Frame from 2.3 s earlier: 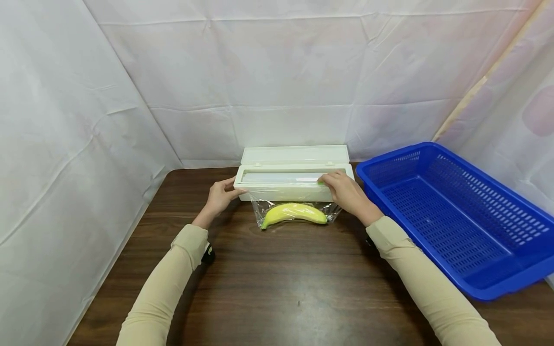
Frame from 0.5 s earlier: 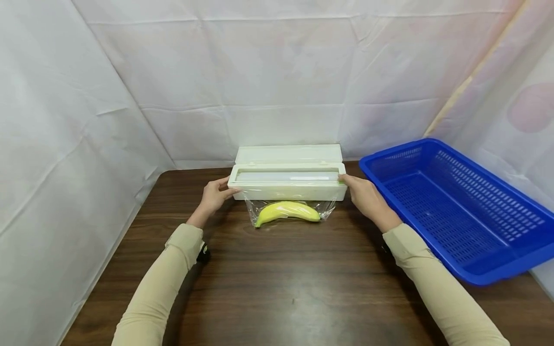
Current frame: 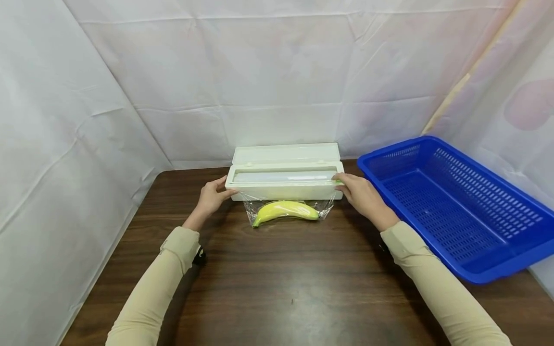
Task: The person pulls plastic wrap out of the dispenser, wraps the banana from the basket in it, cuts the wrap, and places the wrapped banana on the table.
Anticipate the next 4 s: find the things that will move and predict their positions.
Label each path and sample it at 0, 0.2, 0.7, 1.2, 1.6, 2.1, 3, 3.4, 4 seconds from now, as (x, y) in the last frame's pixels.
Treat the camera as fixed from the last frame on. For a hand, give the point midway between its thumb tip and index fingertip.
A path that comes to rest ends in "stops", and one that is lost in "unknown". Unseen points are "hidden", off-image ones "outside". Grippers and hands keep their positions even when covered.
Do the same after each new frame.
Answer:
left hand: (230, 181) (230, 178) (238, 187) (261, 200) (276, 217) (275, 224) (271, 202) (270, 217) (270, 220)
right hand: (334, 183) (333, 185) (332, 183) (314, 191) (298, 207) (299, 213) (296, 198) (299, 210) (301, 218)

